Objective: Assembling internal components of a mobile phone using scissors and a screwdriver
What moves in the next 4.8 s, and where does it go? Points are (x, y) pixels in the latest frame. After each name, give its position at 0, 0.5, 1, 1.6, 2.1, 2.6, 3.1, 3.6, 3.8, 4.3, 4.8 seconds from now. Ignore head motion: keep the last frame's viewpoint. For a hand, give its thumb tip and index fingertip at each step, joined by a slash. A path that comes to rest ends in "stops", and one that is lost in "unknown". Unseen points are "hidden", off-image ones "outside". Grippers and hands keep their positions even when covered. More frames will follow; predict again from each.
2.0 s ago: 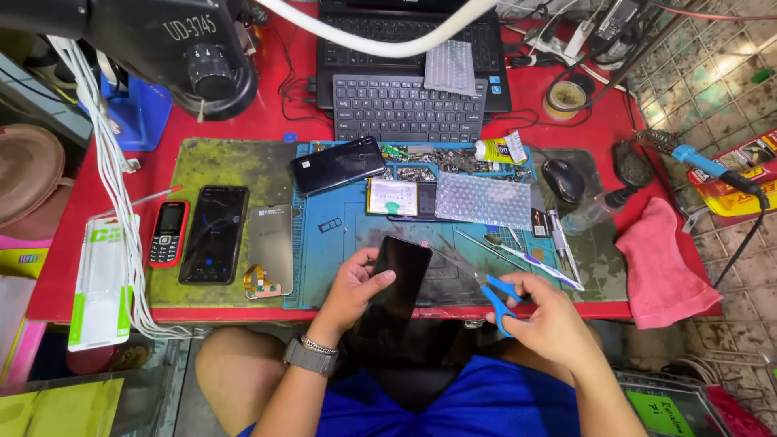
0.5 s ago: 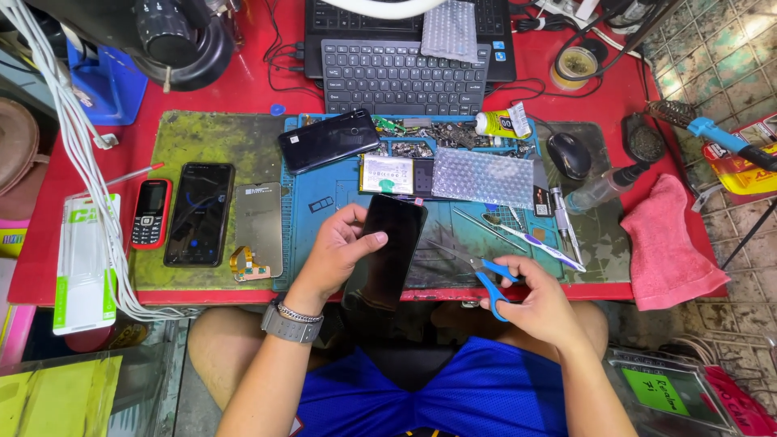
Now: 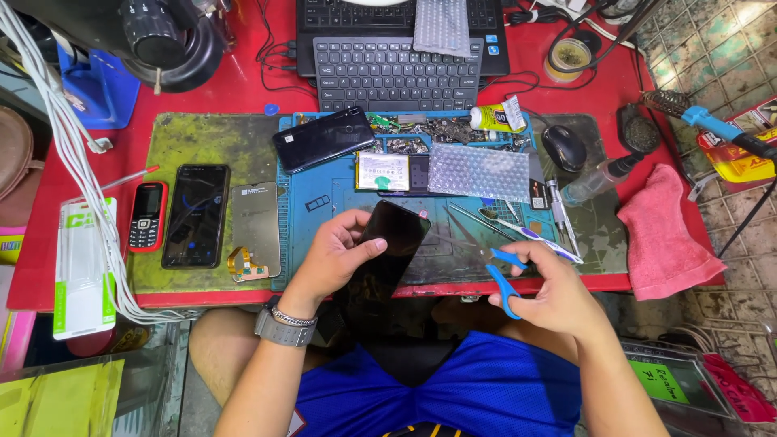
black smartphone with open back: (384, 250) (388, 258) (386, 258) (384, 260) (387, 261) (391, 260) (391, 259) (390, 259) (379, 263) (361, 269) (377, 264)
blue-handled scissors: (490, 260) (469, 256) (466, 255) (464, 252) (464, 250) (464, 249) (467, 250) (499, 241) (558, 246) (629, 230) (625, 228)
left hand: (386, 240)/(384, 227) (390, 254)/(392, 237) (395, 255)/(396, 241) (395, 255)/(397, 241) (393, 254)/(393, 239) (393, 253)/(393, 239) (394, 254)/(394, 240) (390, 250)/(388, 234) (381, 245)/(377, 231) (356, 249)/(354, 235) (371, 243)/(360, 235)
right hand: (496, 303)/(505, 253) (483, 300)/(491, 253) (494, 289)/(489, 248) (495, 285)/(490, 247) (495, 278)/(489, 247) (494, 278)/(490, 247) (497, 279)/(493, 251) (512, 268)/(516, 242) (536, 273)/(555, 256) (621, 251)/(637, 226) (498, 264)/(492, 252)

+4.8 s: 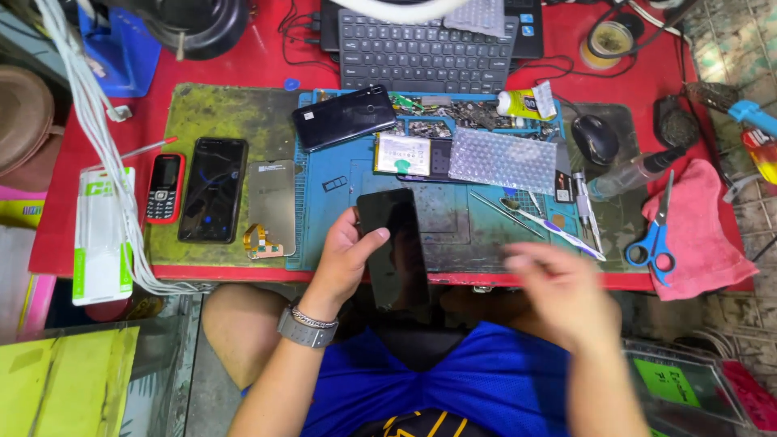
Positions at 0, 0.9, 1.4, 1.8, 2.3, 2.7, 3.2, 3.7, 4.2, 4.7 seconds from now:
black smartphone with open back: (393, 249) (419, 233) (412, 247) (421, 253) (424, 259) (427, 257) (427, 257) (426, 258) (435, 264) (444, 272)
left hand: (388, 227)/(377, 217) (415, 226)/(398, 204) (403, 255)/(405, 236) (412, 267)/(412, 244) (414, 253)/(421, 240) (414, 255)/(420, 243) (412, 248)/(422, 241) (410, 247)/(420, 243) (422, 269)/(433, 265) (421, 278)/(435, 266)
right hand: (517, 255)/(511, 243) (443, 274)/(452, 261) (431, 292)/(425, 277) (423, 273)/(429, 257) (421, 275)/(424, 260) (418, 272)/(419, 260) (417, 269)/(419, 257) (418, 276)/(426, 263) (429, 279)/(439, 254) (432, 279)/(453, 269)

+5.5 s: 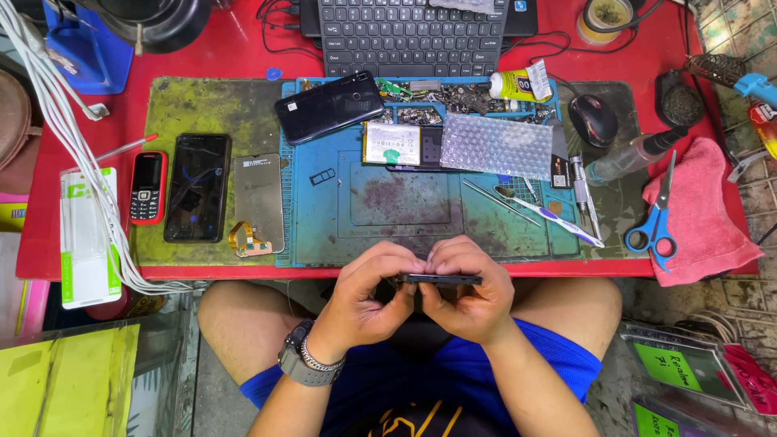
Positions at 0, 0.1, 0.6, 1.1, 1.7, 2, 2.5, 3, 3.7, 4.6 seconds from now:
black smartphone with open back: (435, 279) (434, 278) (429, 253) (414, 247) (399, 251) (403, 249) (415, 242) (417, 240) (417, 244) (416, 253)
left hand: (418, 279)/(424, 269) (418, 278)/(423, 268) (405, 258)/(413, 249) (402, 230)/(403, 209) (393, 230)/(390, 210) (395, 227)/(391, 209) (401, 249)/(394, 208) (416, 270)/(407, 234) (419, 269)/(407, 240) (409, 247)/(405, 237)
right hand: (415, 279)/(437, 272) (413, 278)/(435, 271) (419, 255)/(431, 250) (413, 231)/(419, 211) (498, 203)/(467, 177) (437, 243)/(436, 209) (415, 258)/(422, 229) (415, 256)/(424, 224) (412, 260)/(422, 231) (413, 269)/(420, 241)

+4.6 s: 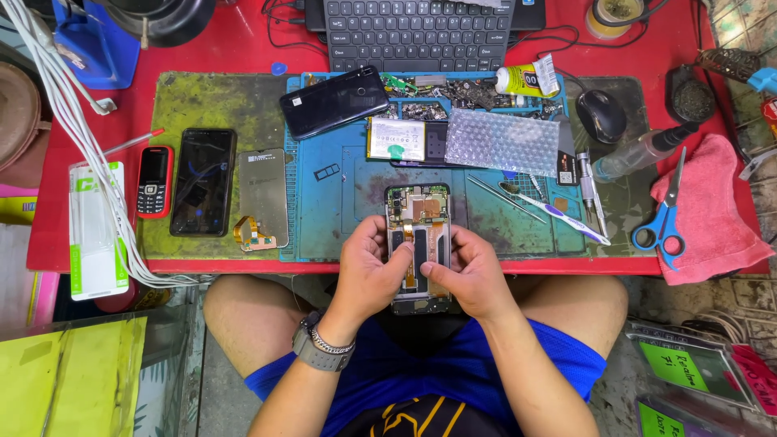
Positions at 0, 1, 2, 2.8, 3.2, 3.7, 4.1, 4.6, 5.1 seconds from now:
black smartphone with open back: (419, 249) (414, 254) (412, 255) (415, 250) (410, 254) (391, 247) (370, 244) stops
left hand: (411, 243)/(408, 233) (400, 236)/(397, 236) (401, 233)/(394, 238) (414, 245)/(404, 233) (403, 238)/(398, 236) (379, 232)/(379, 233) (356, 221)/(355, 221) (370, 244)/(358, 220) (354, 234)/(351, 218)
right hand: (415, 264)/(423, 237) (411, 270)/(417, 246) (408, 268)/(416, 254) (410, 264)/(417, 240) (408, 269)/(415, 248) (400, 264)/(405, 228) (382, 154)/(380, 109) (382, 161)/(382, 111) (422, 124)/(425, 108)

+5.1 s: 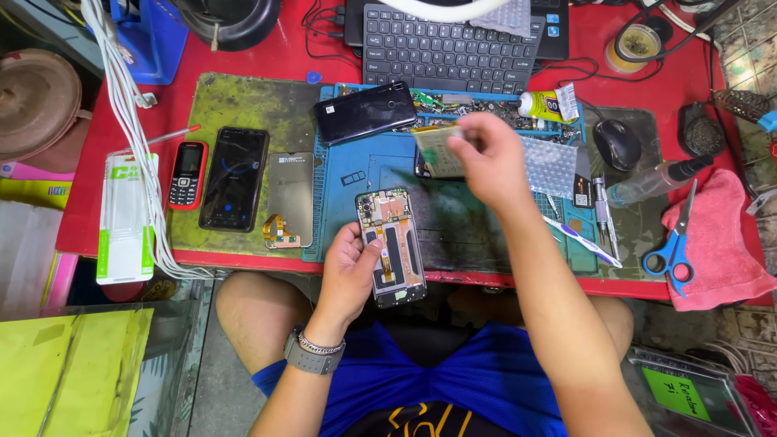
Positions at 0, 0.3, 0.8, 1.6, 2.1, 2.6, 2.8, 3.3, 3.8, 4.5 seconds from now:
black smartphone with open back: (392, 246) (403, 242) (421, 246) (418, 235) (415, 238) (419, 243) (421, 244) (428, 253) (433, 262) (433, 263)
silver phone battery with green sticker: (442, 151) (435, 250) (430, 257) (428, 251) (425, 249) (428, 253) (429, 254) (436, 265) (440, 275) (441, 276)
left hand: (382, 239)/(380, 223) (392, 238)/(391, 218) (409, 246)/(409, 223) (407, 243)/(406, 222) (404, 241)/(401, 223) (408, 245)/(406, 224) (413, 245)/(410, 225) (420, 248)/(412, 239) (429, 260)/(422, 249) (429, 257)/(419, 248)
right hand: (452, 139)/(457, 125) (445, 235)/(452, 222) (433, 242)/(439, 232) (451, 258)/(447, 220) (441, 247)/(449, 237) (434, 250)/(442, 237) (437, 249)/(444, 239) (477, 246)/(482, 209) (459, 264)/(476, 216) (454, 258)/(473, 213)

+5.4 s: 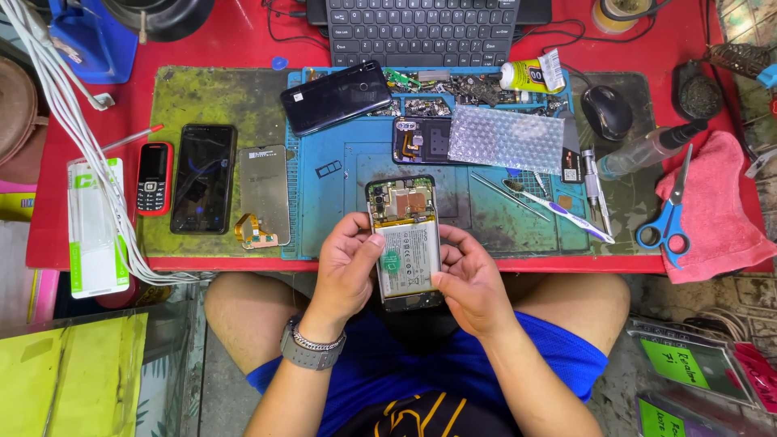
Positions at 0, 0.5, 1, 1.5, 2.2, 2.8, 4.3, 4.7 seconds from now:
black smartphone with open back: (407, 243) (411, 234) (413, 235) (394, 231) (412, 252) (418, 254) (422, 262) (421, 262)
silver phone battery with green sticker: (408, 257) (414, 246) (415, 249) (398, 244) (414, 266) (419, 269) (421, 279) (420, 279)
left hand: (382, 234)/(384, 227) (410, 279)/(397, 202) (411, 250)/(399, 221) (384, 225)/(373, 226) (405, 251)/(387, 248) (397, 234)/(401, 225) (417, 261)/(401, 257) (420, 261)/(402, 257)
right hand: (429, 279)/(435, 225) (435, 266)/(444, 218) (432, 273)/(449, 217) (441, 253)/(447, 207) (441, 243)/(434, 218) (423, 244)/(424, 236) (431, 247)/(434, 238) (427, 245)/(432, 239)

